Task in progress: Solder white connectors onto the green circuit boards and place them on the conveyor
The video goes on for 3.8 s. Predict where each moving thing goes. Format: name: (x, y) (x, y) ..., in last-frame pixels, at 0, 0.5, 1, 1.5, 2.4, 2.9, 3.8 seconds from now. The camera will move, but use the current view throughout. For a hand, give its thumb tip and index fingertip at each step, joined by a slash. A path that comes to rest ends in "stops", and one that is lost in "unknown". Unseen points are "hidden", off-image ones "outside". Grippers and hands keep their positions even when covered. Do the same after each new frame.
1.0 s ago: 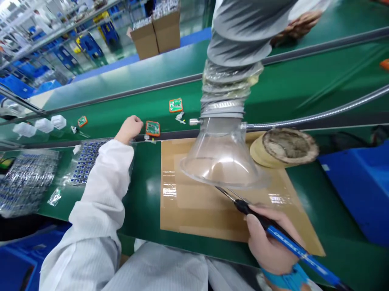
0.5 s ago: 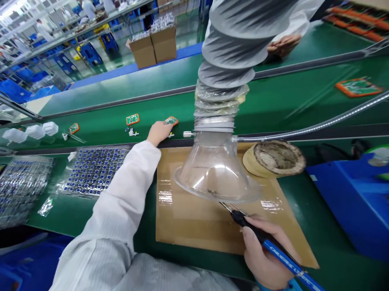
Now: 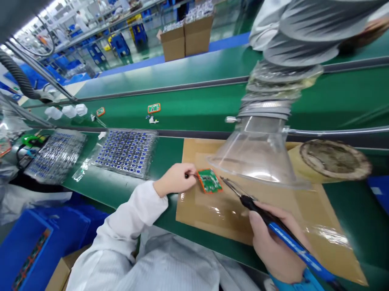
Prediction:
blue soldering iron: (277, 229) (223, 220) (229, 223) (256, 219) (253, 222) (288, 233) (269, 230)
green circuit board in orange case: (209, 181) (211, 196) (214, 187) (221, 185) stops
small blue component: hidden hidden (159, 151) (222, 195) (220, 197) hidden hidden
left hand: (193, 180)/(190, 181) (139, 151)/(142, 150) (155, 155)/(155, 156) (224, 201)/(218, 202) (221, 201)/(216, 204) (203, 188)/(202, 193) (202, 188)/(201, 192)
right hand: (248, 209)/(252, 205) (213, 210)/(209, 195) (217, 209)/(215, 196) (229, 204)/(240, 192) (224, 203)/(231, 195) (253, 214)/(252, 207) (240, 212)/(241, 209)

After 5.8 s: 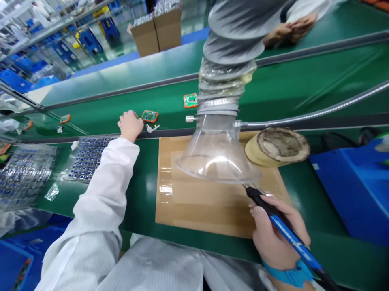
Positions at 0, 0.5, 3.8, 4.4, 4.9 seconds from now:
blue soldering iron: (278, 223) (272, 221) (213, 213) (236, 224) (237, 230)
green circuit board in orange case: (191, 100) hidden (171, 210) (183, 201) (184, 195)
right hand: (252, 206)/(259, 201) (249, 206)/(253, 201) (193, 209)/(201, 201) (212, 207)/(217, 197) (212, 214)/(213, 212)

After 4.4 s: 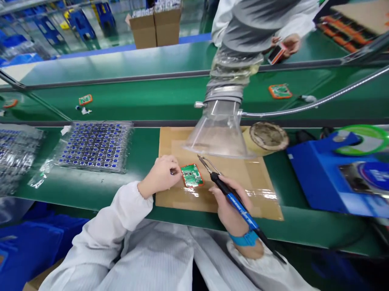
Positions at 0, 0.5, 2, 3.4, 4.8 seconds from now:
blue soldering iron: (232, 200) (233, 204) (225, 204) (224, 205) (255, 208)
green circuit board in orange case: (191, 175) (191, 175) (191, 174) (190, 174) (177, 162)
left hand: (178, 172)/(177, 178) (179, 174)/(177, 181) (177, 174)/(176, 179) (178, 174)/(176, 179) (171, 153)/(167, 154)
right hand: (212, 186)/(216, 179) (211, 193)/(212, 191) (206, 193)/(207, 191) (205, 194)/(207, 191) (233, 196)/(236, 194)

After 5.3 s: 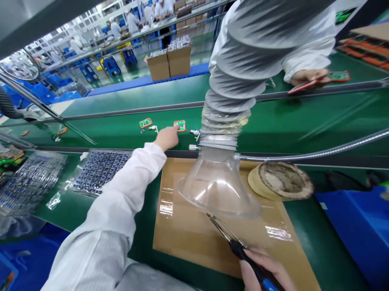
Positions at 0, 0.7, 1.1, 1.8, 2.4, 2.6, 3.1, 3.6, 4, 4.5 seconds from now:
blue soldering iron: (254, 267) (259, 273) (206, 258) hidden hidden hidden (212, 266) (236, 268) (225, 267) (224, 268)
green circuit board in orange case: (179, 126) (173, 183) (180, 229) hidden hidden hidden (186, 219) (195, 212) (196, 213) (198, 213)
left hand: (173, 136)/(174, 130) (166, 194)/(165, 195) (128, 181)/(132, 180) (134, 198)/(136, 197) unknown
right hand: (240, 257)/(242, 255) (240, 260)/(245, 258) (190, 242)/(193, 223) unknown

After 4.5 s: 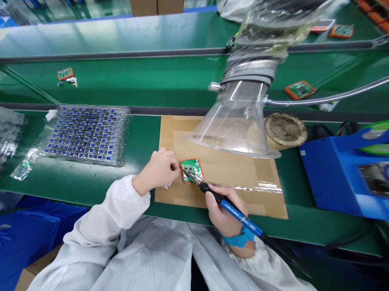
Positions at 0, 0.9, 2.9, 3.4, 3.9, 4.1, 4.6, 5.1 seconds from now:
blue soldering iron: (227, 206) (253, 205) (256, 206) (218, 203) (206, 198) (206, 198) (211, 197) (221, 198)
green circuit board in orange case: (191, 171) (192, 171) (65, 72) stops
green circuit board in orange case: (300, 90) (300, 90) (190, 100) (187, 169) (186, 167) (186, 167) (190, 170) (190, 169)
small blue component: hidden hidden hidden hidden hidden (105, 143) (124, 148) (191, 184)
left hand: (176, 168)/(173, 176) (175, 168)/(173, 176) (166, 116)/(165, 115) (154, 164)/(165, 162) (108, 120)/(111, 119) (105, 143)/(107, 147) (116, 152)/(115, 155) (198, 189)/(190, 188)
right hand: (206, 191)/(208, 190) (227, 189)/(228, 187) (236, 190)/(239, 186) (201, 188)/(201, 176) (193, 187)/(193, 174) (193, 187)/(193, 174) (198, 184)/(198, 172) (198, 185)/(204, 173)

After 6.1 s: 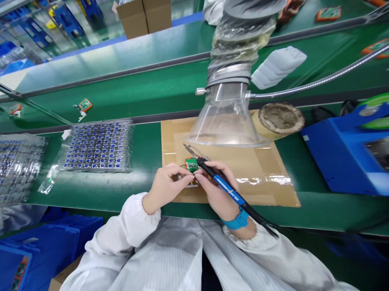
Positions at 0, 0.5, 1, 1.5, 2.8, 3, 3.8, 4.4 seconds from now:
blue soldering iron: (221, 182) (221, 181) (246, 193) (234, 195) (231, 198) (231, 198) (260, 188) (259, 190)
green circuit board in orange case: (193, 166) (192, 166) (196, 167) (196, 167) (196, 168) (196, 168) (197, 168) (123, 102)
left hand: (193, 177)/(193, 178) (191, 175)/(190, 178) (181, 169)/(181, 173) (181, 168)/(181, 173) (181, 168)/(181, 172) (181, 168)/(181, 172) (181, 171)/(181, 174) (106, 115)/(106, 114)
right hand: (197, 173)/(204, 166) (197, 174)/(205, 167) (220, 183)/(220, 177) (213, 184)/(213, 181) (211, 187)/(212, 182) (210, 187)/(210, 183) (237, 177)/(238, 175) (236, 177)/(238, 177)

